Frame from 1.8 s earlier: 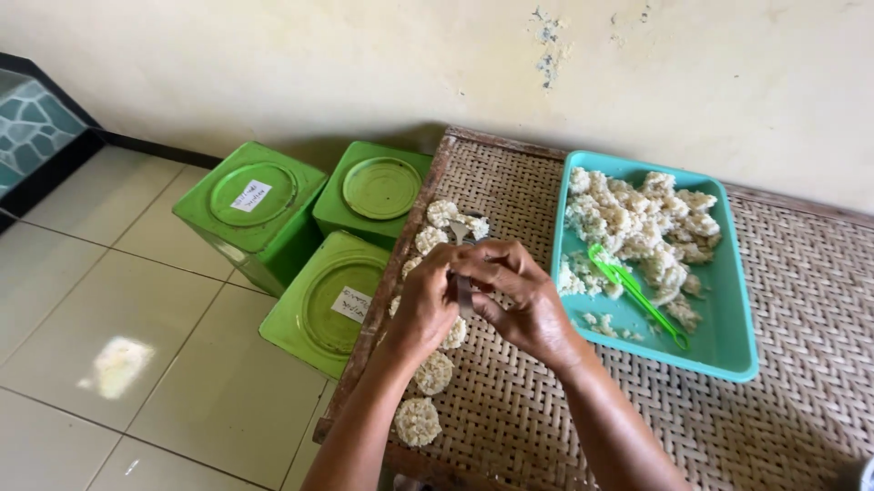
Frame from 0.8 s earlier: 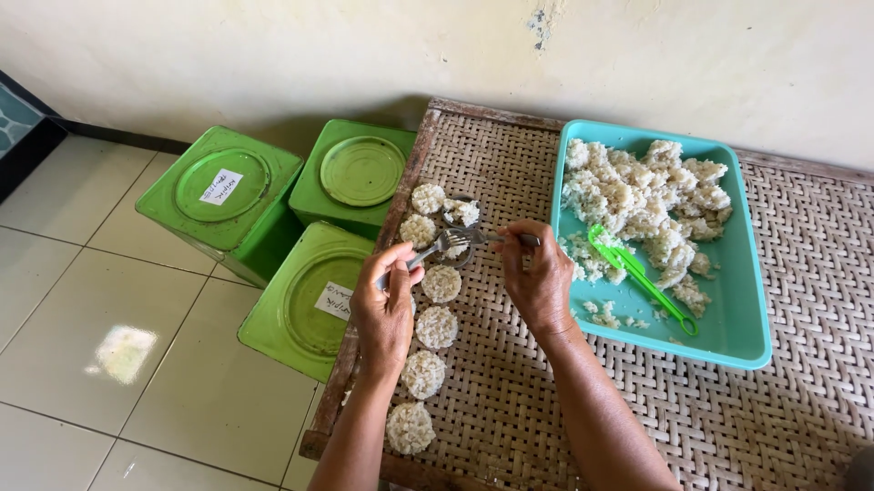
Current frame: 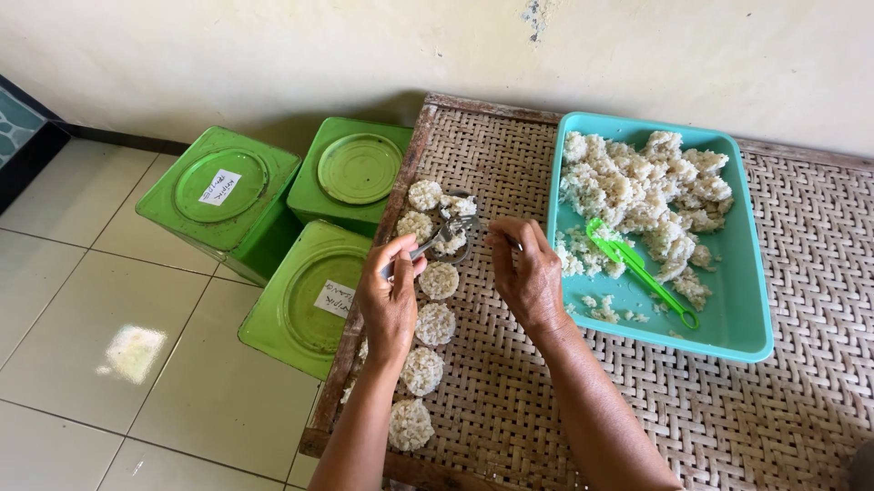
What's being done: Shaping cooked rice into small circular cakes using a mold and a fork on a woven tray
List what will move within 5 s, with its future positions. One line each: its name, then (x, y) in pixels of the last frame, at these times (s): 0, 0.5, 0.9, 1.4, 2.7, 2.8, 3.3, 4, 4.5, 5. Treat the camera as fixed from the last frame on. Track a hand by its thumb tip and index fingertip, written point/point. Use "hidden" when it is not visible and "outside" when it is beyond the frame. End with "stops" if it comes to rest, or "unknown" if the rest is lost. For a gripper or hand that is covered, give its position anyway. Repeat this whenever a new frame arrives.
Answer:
metal fork: (425, 245) (426, 248) (422, 251) (424, 266) (411, 256) (411, 256) (413, 254) (404, 260) stops
left hand: (404, 251)/(410, 234) (400, 254)/(410, 237) (398, 259)/(404, 238) (402, 274)/(412, 255) (390, 266)/(395, 245) (389, 267)/(396, 246) (393, 265)/(399, 244) (383, 275)/(387, 252) stops

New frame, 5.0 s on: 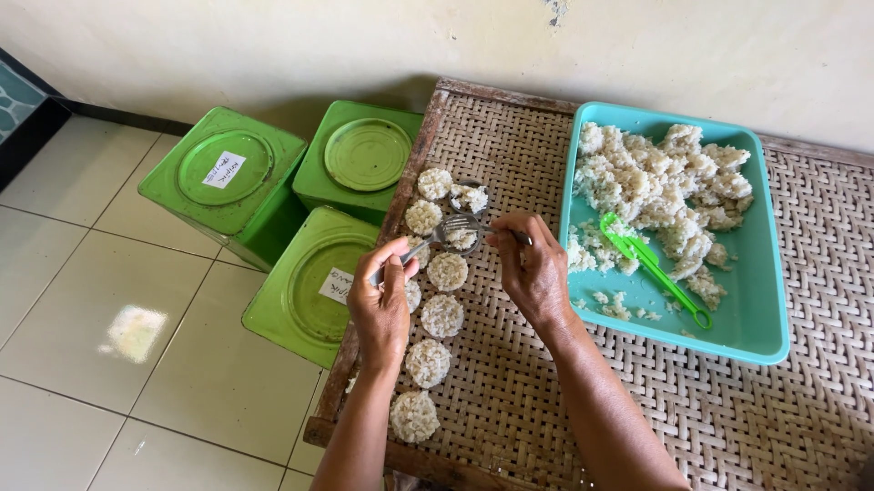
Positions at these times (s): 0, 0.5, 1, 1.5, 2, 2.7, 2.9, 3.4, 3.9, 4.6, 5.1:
metal fork: (418, 247) (421, 259) (427, 260) (415, 253) (410, 256) (415, 257) (415, 256) (421, 261) (427, 263) (422, 254) (400, 219)
metal fork: (492, 229) (500, 232) (507, 228) (496, 230) (493, 234) (496, 234) (495, 237) (512, 230) (513, 222) (499, 230) (528, 162)
left hand: (395, 259)/(402, 237) (396, 270)/(405, 250) (405, 267)/(413, 249) (390, 266)/(398, 245) (382, 274)/(389, 252) (393, 266)/(400, 248) (392, 266)/(399, 245) (399, 268)/(409, 250) (408, 269)/(418, 250) (403, 257)/(411, 238) (395, 214)/(405, 196)
right hand: (507, 230)/(498, 225) (518, 229)/(506, 222) (527, 227)/(514, 219) (512, 231)/(501, 224) (510, 231)/(499, 225) (511, 232)/(502, 229) (510, 234)/(500, 230) (527, 226)/(515, 222) (529, 220)/(519, 218) (517, 231)/(506, 226) (545, 158)/(539, 144)

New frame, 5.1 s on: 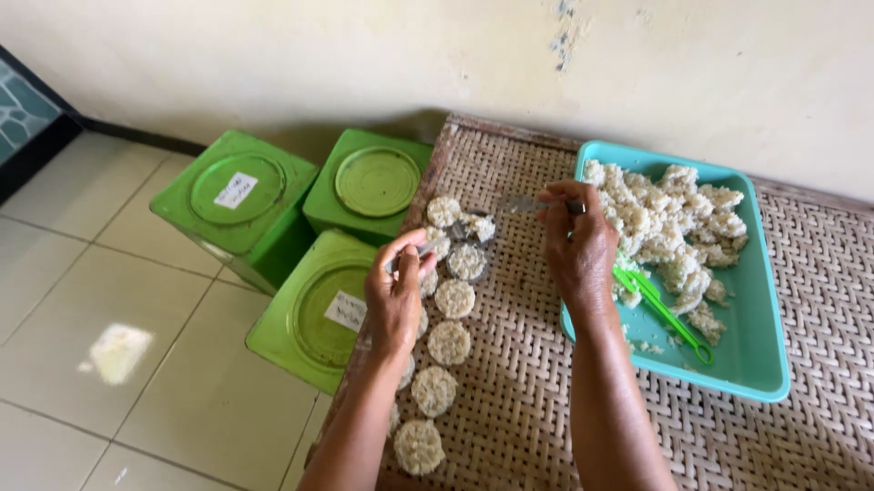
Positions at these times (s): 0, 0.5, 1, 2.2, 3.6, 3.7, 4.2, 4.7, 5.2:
metal fork: (417, 254) (447, 235) (447, 234) (441, 233) (448, 239) (449, 236) (439, 244) (439, 244) (450, 249)
metal fork: (541, 206) (517, 213) (517, 214) (516, 210) (526, 210) (521, 213) (521, 222) (511, 224) (535, 218)
left hand: (412, 249)/(422, 232) (428, 237)/(440, 223) (427, 237)/(437, 223) (423, 236)/(431, 220) (431, 238)/(439, 225) (431, 239)/(439, 225) (419, 248)/(427, 231) (418, 250)/(425, 233) (434, 250)/(443, 237)
right hand: (556, 203)/(552, 190) (534, 207)/(531, 189) (533, 211)/(525, 204) (531, 214)/(517, 208) (535, 211)/(524, 206) (535, 215)/(522, 210) (535, 218)/(520, 217) (526, 222)/(510, 220) (551, 214)/(534, 213)

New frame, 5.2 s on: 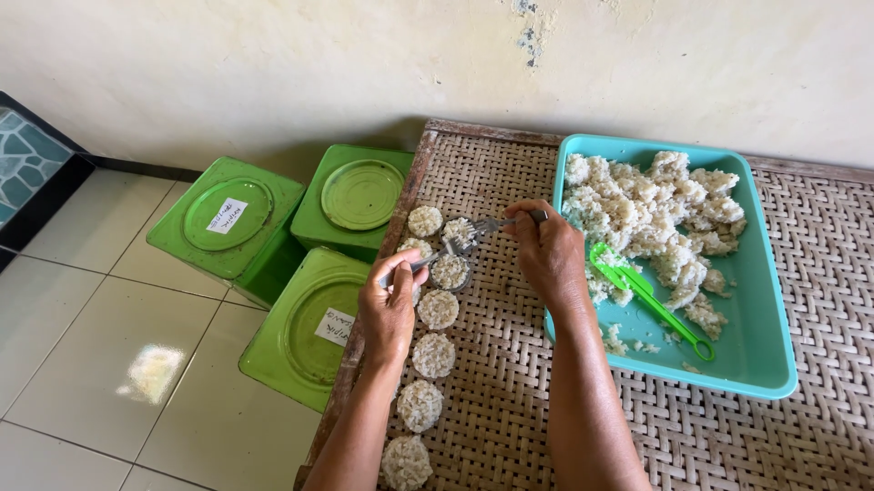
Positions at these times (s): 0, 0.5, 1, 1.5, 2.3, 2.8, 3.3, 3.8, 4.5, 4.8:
metal fork: (425, 261) (423, 259) (429, 260) (432, 261) (431, 262) (431, 261) (430, 262) (428, 262) (438, 277) (431, 258)
metal fork: (508, 221) (503, 227) (519, 222) (516, 234) (514, 242) (514, 231) (519, 232) (517, 230) (515, 240) (523, 224)
left hand: (407, 263)/(416, 249) (403, 261)/(412, 246) (411, 262)/(419, 247) (413, 266)/(421, 250) (410, 267)/(421, 252) (410, 266)/(420, 252) (408, 268)/(419, 254) (404, 270)/(416, 254) (420, 283)/(430, 267) (411, 265)/(423, 249)
right hand: (524, 215)/(507, 216) (519, 219)/(502, 221) (534, 216)/(517, 217) (533, 221)/(517, 228) (532, 226)/(515, 231) (537, 221)/(518, 224) (536, 218)/(518, 223) (538, 219)/(519, 222) (532, 223)/(515, 230) (543, 215)/(523, 217)

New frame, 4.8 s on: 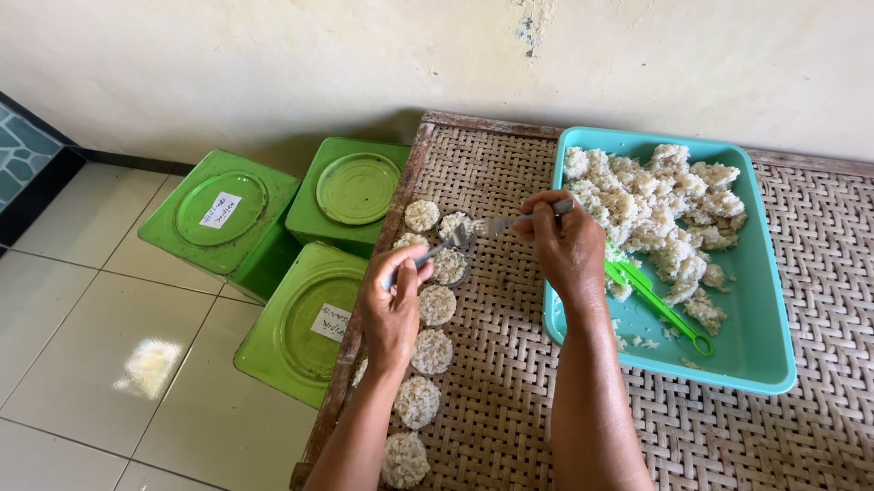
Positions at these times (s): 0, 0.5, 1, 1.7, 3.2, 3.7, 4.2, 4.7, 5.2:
metal fork: (430, 252) (424, 251) (424, 252) (430, 253) (411, 253) (407, 253) (399, 251) (407, 258) (460, 306)
metal fork: (523, 218) (508, 215) (509, 216) (513, 216) (497, 218) (491, 212) (480, 219) (483, 225) (467, 293)
left hand: (410, 259)/(422, 243) (408, 255)/(418, 241) (410, 252)/(419, 238) (410, 255)/(422, 243) (397, 253)/(406, 239) (396, 253)/(404, 237) (386, 258)/(390, 239) (396, 257)/(404, 242) (476, 303)/(479, 276)
right hand: (544, 209)/(523, 211) (527, 209)/(511, 210) (527, 209)/(509, 211) (532, 209)/(513, 210) (508, 211)/(494, 215) (506, 209)/(490, 209) (496, 217)/(481, 216) (501, 219)/(487, 222) (479, 309)/(458, 304)

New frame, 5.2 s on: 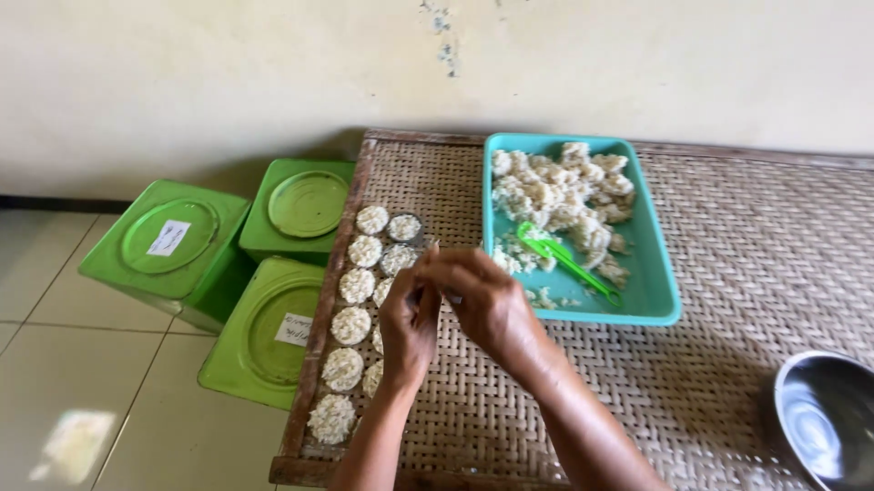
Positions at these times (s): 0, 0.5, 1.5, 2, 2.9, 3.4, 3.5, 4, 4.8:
metal fork: (426, 283) (484, 327) (447, 345) (427, 346) (399, 345) (393, 342) (394, 341) (412, 344) (421, 339)
metal fork: (432, 267) (465, 346) (420, 373) (404, 375) (376, 370) (371, 369) (372, 368) (387, 373) (393, 367)
green plastic tongs: (564, 258) (564, 258) (566, 275) (581, 269) (477, 222) (463, 215) (466, 215) (580, 254) (573, 295)
left hand: (440, 278)/(442, 254) (485, 351)/(479, 327) (440, 368)/(434, 349) (418, 366)/(417, 350) (392, 365)/(388, 348) (385, 363)/(383, 346) (387, 362)/(383, 347) (406, 364)/(402, 348) (411, 361)/(409, 342)
right hand: (442, 279)/(424, 275) (589, 281)/(583, 266) (595, 275)/(588, 272) (611, 275)/(599, 266) (511, 217)/(502, 215) (488, 208)/(487, 206) (490, 208)/(490, 207) (607, 262)/(613, 252) (599, 290)/(592, 286)

